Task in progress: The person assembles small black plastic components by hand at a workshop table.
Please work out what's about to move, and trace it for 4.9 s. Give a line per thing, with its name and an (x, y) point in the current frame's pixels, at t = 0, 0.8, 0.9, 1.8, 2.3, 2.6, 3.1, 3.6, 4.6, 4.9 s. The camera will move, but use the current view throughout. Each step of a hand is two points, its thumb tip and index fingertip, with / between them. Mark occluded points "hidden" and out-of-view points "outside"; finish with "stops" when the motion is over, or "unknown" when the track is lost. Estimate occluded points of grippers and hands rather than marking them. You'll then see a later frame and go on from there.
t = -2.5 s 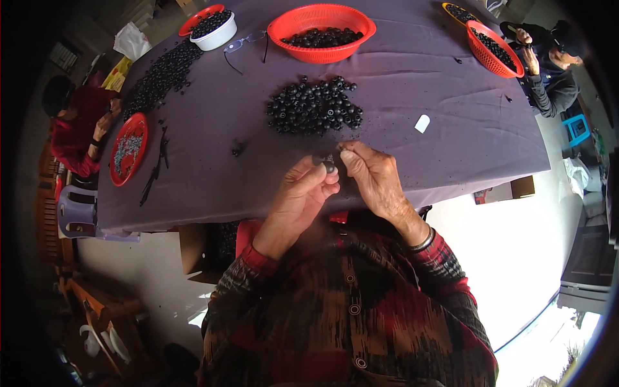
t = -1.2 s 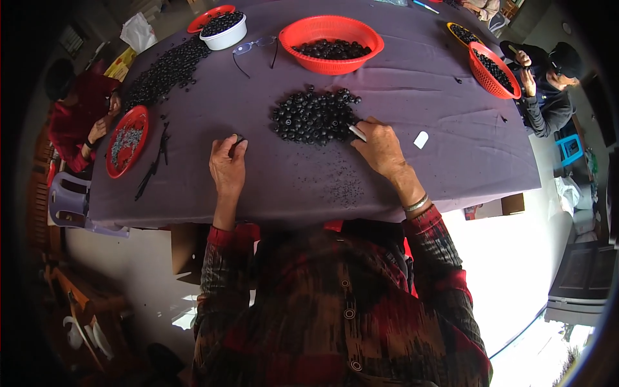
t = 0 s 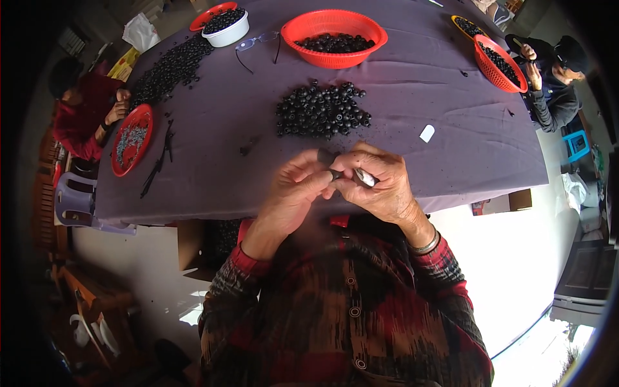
craft knife with white and blue handle: (365, 177) (366, 175) (363, 172) (362, 177) (361, 178) (362, 179) (361, 176) (362, 176) (370, 157) (378, 154)
small black plastic bead: (335, 175) (338, 179) (335, 177) (331, 178) (332, 180) (333, 180) (335, 179) (334, 179) (253, 136) hidden
left hand: (324, 173)/(332, 164) (330, 174)/(334, 165) (327, 173)/(333, 162) (325, 178)/(327, 157) (327, 179)/(330, 159) (324, 177)/(331, 161) (325, 175)/(332, 160) (323, 174)/(331, 161) (254, 136)/(258, 131) (263, 132)/(260, 128)
right hand: (338, 180)/(339, 165) (336, 175)/(335, 172) (332, 181)/(332, 175) (335, 176)/(329, 174) (334, 178)/(331, 174) (331, 183)/(329, 175) (328, 190)/(331, 179) (335, 181)/(330, 176) (357, 162)/(361, 160) (373, 159)/(381, 156)

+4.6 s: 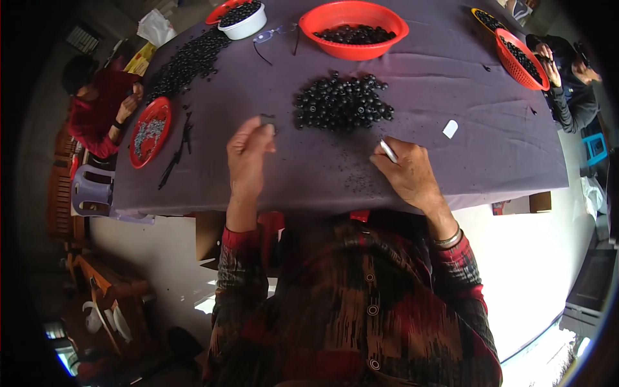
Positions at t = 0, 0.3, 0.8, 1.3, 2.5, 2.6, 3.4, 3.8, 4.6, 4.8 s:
craft knife with white and blue handle: (390, 152) (398, 149) (397, 149) (396, 149) (397, 148) (390, 156) (385, 173) (387, 158) (413, 147) (411, 147)
small black plastic bead: (270, 130) hidden hidden hidden hidden hidden (258, 124) stops
small black plastic bead: hidden hidden hidden hidden (307, 129) (331, 148) (360, 180) (354, 175) hidden hidden
left hand: (271, 129)/(276, 124) (281, 125)/(278, 121) (302, 128)/(300, 118) (279, 123)/(275, 115) (298, 127)/(306, 115) (320, 141)/(326, 121) (350, 176)/(360, 149) (342, 172)/(348, 147) (291, 121)/(286, 107) (297, 119)/(296, 106)
right hand: (377, 157)/(381, 155) (394, 154)/(402, 151) (391, 152)/(400, 149) (392, 152)/(400, 148) (390, 155)/(397, 151) (371, 157)/(371, 145) (355, 186)/(356, 176) (369, 163)/(369, 162) (404, 150)/(416, 151) (404, 150)/(415, 150)

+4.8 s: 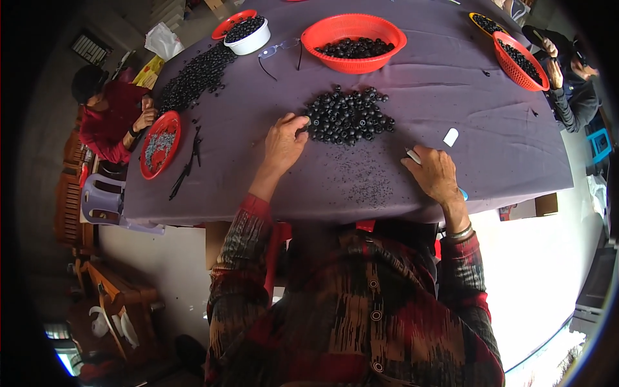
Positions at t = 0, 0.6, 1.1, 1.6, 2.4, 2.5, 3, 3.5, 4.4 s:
craft knife with white and blue handle: (415, 157) (378, 189) (400, 186) (399, 186) (395, 188) (396, 187) (396, 187) (396, 189) (402, 183)
left hand: (304, 132)/(303, 120) (360, 184)/(349, 144) (359, 185)/(370, 177) (362, 192)/(367, 176) (362, 189)/(364, 176) (363, 190)/(365, 177) (360, 191)/(364, 179) (358, 194)/(365, 178) (351, 188)/(354, 176)
right hand: (407, 160)/(419, 160) (368, 193)/(363, 173) (370, 201)/(372, 187) (370, 200)/(368, 188) (373, 184)/(370, 183) (374, 184)/(371, 183) (366, 195)/(364, 189) (369, 193)/(366, 189) (393, 171)/(382, 174)

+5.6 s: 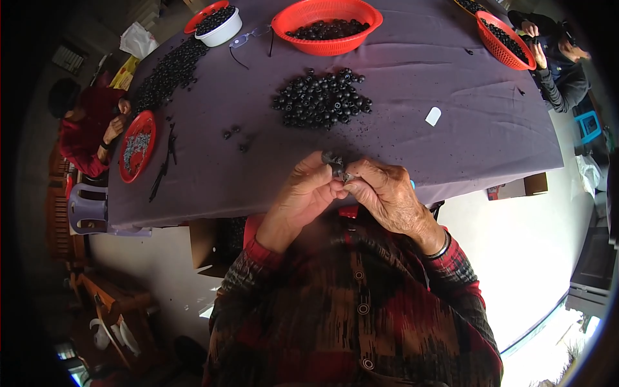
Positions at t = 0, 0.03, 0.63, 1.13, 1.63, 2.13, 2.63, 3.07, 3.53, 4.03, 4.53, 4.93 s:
craft knife with white and blue handle: (352, 179) (352, 179) (368, 167) (380, 157) (376, 176) (399, 144) (397, 144) (388, 149) (374, 173) (356, 172) (353, 176) (353, 176)
small black plastic bead: (338, 171) (338, 171) (342, 170) (347, 170) (352, 178) (246, 123) hidden hidden hidden hidden hidden hidden
small black plastic bead: hidden hidden hidden hidden hidden hidden (288, 120) (312, 144) (348, 171) (335, 164) (338, 169) (339, 169)
left hand: (326, 167)/(332, 157) (326, 167)/(332, 158) (336, 173)/(339, 166) (337, 168)/(341, 160) (347, 177)/(356, 163) (247, 126)/(242, 117) (291, 127)/(286, 114) (301, 138)/(307, 125) (336, 164)/(342, 155) (324, 159)/(331, 154) (325, 162)/(333, 158) (327, 164)/(333, 158)
right hand: (347, 186)/(347, 176) (347, 186)/(347, 176) (349, 170)/(347, 164) (360, 161)/(357, 154) (354, 165)/(354, 173) (392, 148)/(403, 146) (390, 146)/(401, 145) (374, 151)/(384, 145) (346, 179)/(348, 163) (358, 177)/(357, 169) (349, 183)/(348, 172) (350, 182)/(350, 171)

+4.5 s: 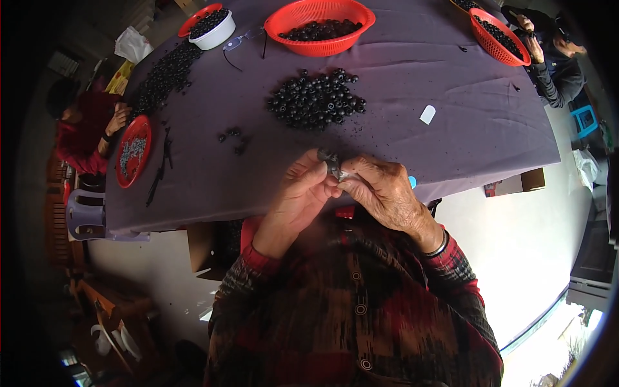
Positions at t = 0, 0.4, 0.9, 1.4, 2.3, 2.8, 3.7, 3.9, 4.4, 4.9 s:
craft knife with white and blue handle: (348, 176) (348, 176) (348, 176) (344, 160) (372, 153) (350, 169) (378, 181) (378, 181) (368, 168) (353, 197)
small black plastic bead: (333, 169) (333, 170) (333, 171) (349, 177) (338, 169) (337, 167) (338, 168) (337, 167) (340, 169) (342, 172)
left hand: (320, 163)/(327, 159) (321, 165)/(328, 159) (322, 166)/(324, 161) (335, 173)/(336, 165) (330, 166)/(335, 160) (328, 167)/(331, 171) (329, 168)/(329, 173) (328, 167)/(328, 171) (329, 166)/(330, 171) (326, 167)/(324, 173)
right hand: (344, 183)/(343, 173) (344, 182)/(345, 171) (346, 181)/(346, 173) (348, 160)/(343, 157) (357, 152)/(354, 160) (346, 177)/(350, 169) (341, 176)/(354, 176) (340, 177)/(352, 176) (350, 175)/(356, 158) (349, 186)/(341, 167)

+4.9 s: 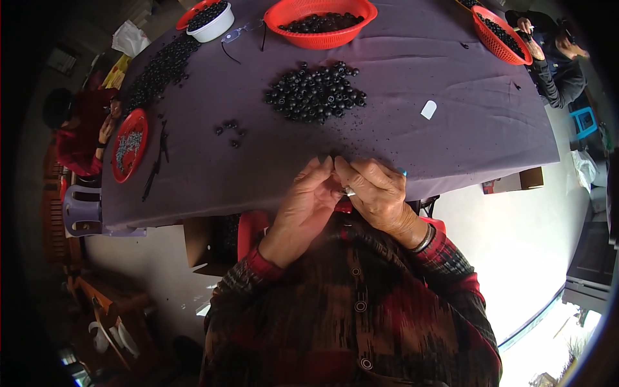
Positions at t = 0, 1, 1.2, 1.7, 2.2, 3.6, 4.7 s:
craft knife with white and blue handle: (352, 192) (388, 174) (389, 174) (382, 171) (381, 174) (381, 176) (364, 180)
left hand: (325, 160)/(323, 166) (336, 165)/(336, 170) (336, 165)/(335, 172) (331, 161)/(330, 169) (330, 164)/(331, 167) (327, 164)/(328, 167) (334, 167)/(326, 170)
right hand: (348, 180)/(340, 161) (342, 189)/(365, 170) (341, 188)/(365, 172) (338, 184)/(361, 170) (339, 179)/(357, 171) (337, 179)/(358, 174) (346, 177)/(351, 152)

